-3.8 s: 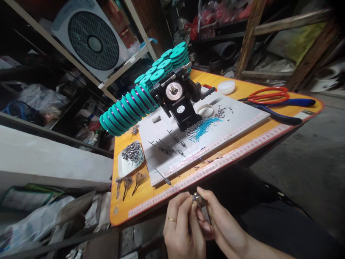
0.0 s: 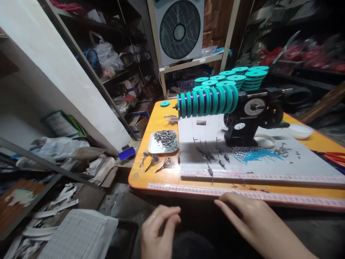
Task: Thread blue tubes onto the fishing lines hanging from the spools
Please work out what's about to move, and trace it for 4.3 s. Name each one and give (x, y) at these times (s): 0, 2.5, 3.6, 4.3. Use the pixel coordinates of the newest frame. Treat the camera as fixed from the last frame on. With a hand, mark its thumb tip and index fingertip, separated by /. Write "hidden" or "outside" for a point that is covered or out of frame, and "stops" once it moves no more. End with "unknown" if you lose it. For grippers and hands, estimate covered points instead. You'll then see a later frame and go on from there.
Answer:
right hand: (220, 202)/(219, 206) (256, 175)/(257, 171) (228, 215)/(230, 215) (229, 217)/(229, 219)

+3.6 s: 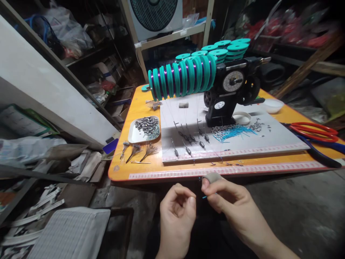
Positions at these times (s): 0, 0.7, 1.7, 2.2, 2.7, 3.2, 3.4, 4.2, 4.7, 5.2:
blue tube: (204, 197) (203, 198) (211, 195) (210, 195) (210, 194) (214, 195) (214, 195) (203, 201) hidden hidden
left hand: (193, 195)/(195, 199) (199, 198)/(201, 200) (205, 201)/(207, 204) (203, 202)/(205, 205) (202, 203)/(205, 205) (201, 204)/(205, 207) (202, 203)/(206, 206) (194, 202)/(201, 204) (195, 203)/(202, 211) (197, 204)/(204, 213)
right hand: (203, 195)/(204, 195) (204, 196)/(204, 198) (208, 194)/(208, 198) (205, 195)/(206, 201) (205, 195)/(205, 201) (205, 199)/(206, 201) (207, 199)/(207, 201) (205, 199)/(206, 202) (205, 202)/(206, 207) (206, 203)/(207, 208)

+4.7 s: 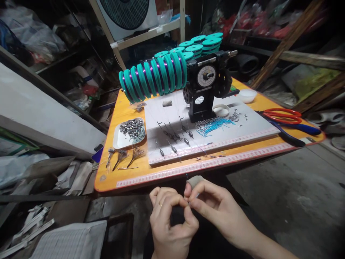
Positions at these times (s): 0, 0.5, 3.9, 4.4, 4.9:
right hand: (189, 200)/(191, 204) (190, 201)/(192, 206) (200, 123)/(203, 124) (196, 124)/(201, 123) (200, 120)/(199, 122)

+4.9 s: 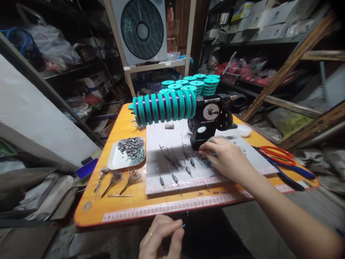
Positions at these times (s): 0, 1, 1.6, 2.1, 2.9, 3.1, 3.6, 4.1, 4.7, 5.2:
blue tube: (183, 226) (166, 241) (165, 240) (167, 240) (171, 240) (171, 231) (184, 231) (192, 235) (195, 243) (197, 245)
thin fishing line with beads: (188, 213) (175, 212) (174, 213) (175, 212) (179, 212) (187, 214) (187, 213) (187, 218) (188, 215) (189, 215)
left hand: (181, 226)/(182, 223) (176, 233)/(176, 244) (175, 233)/(176, 240) (176, 231)/(176, 237) (179, 232)/(179, 239) (169, 225)/(169, 235) (178, 228)/(184, 232) (182, 242)/(181, 224) (183, 244)/(186, 249) (184, 243)/(190, 247)
right hand: (204, 149)/(202, 151) (180, 232)/(180, 236) (178, 235)/(177, 237) (177, 233)/(178, 236) (182, 232)/(183, 235) (206, 198)/(206, 201) (208, 180)/(200, 171) (196, 229)/(194, 230) (197, 238)/(199, 244) (199, 239)/(201, 245)

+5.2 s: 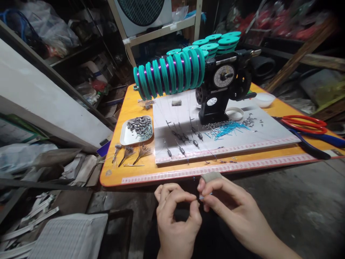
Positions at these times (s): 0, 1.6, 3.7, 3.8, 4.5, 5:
blue tube: (200, 199) (198, 194) hidden (209, 198) (201, 198) (203, 202)
right hand: (202, 195)/(204, 199) (200, 192)/(199, 194) (277, 125)/(273, 129) (275, 131)/(269, 137) (210, 193)/(215, 190) (204, 202)/(210, 195)

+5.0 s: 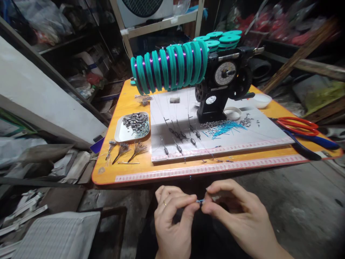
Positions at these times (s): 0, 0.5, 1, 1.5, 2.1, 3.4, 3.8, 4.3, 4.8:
blue tube: (199, 201) (179, 183) hidden hidden hidden hidden hidden (188, 184) (179, 189)
thin fishing line with beads: (191, 178) (185, 181) (210, 167) (205, 170) (214, 168) (207, 169) (210, 170) (188, 183) (176, 187)
left hand: (193, 200)/(196, 201) (172, 186)/(177, 186) (189, 172)/(193, 171) (188, 172)/(194, 170) (194, 173)/(201, 169) (185, 175)/(191, 171) (185, 175)/(192, 171) (178, 182)/(184, 183) (179, 192)/(175, 182)
right hand: (201, 201)/(207, 194) (198, 179)/(193, 180) (235, 173)/(229, 164) (221, 184)/(215, 165) (232, 183)/(227, 163) (232, 185)/(229, 164) (233, 188)/(232, 170) (195, 183)/(191, 178) (185, 189)/(182, 188)

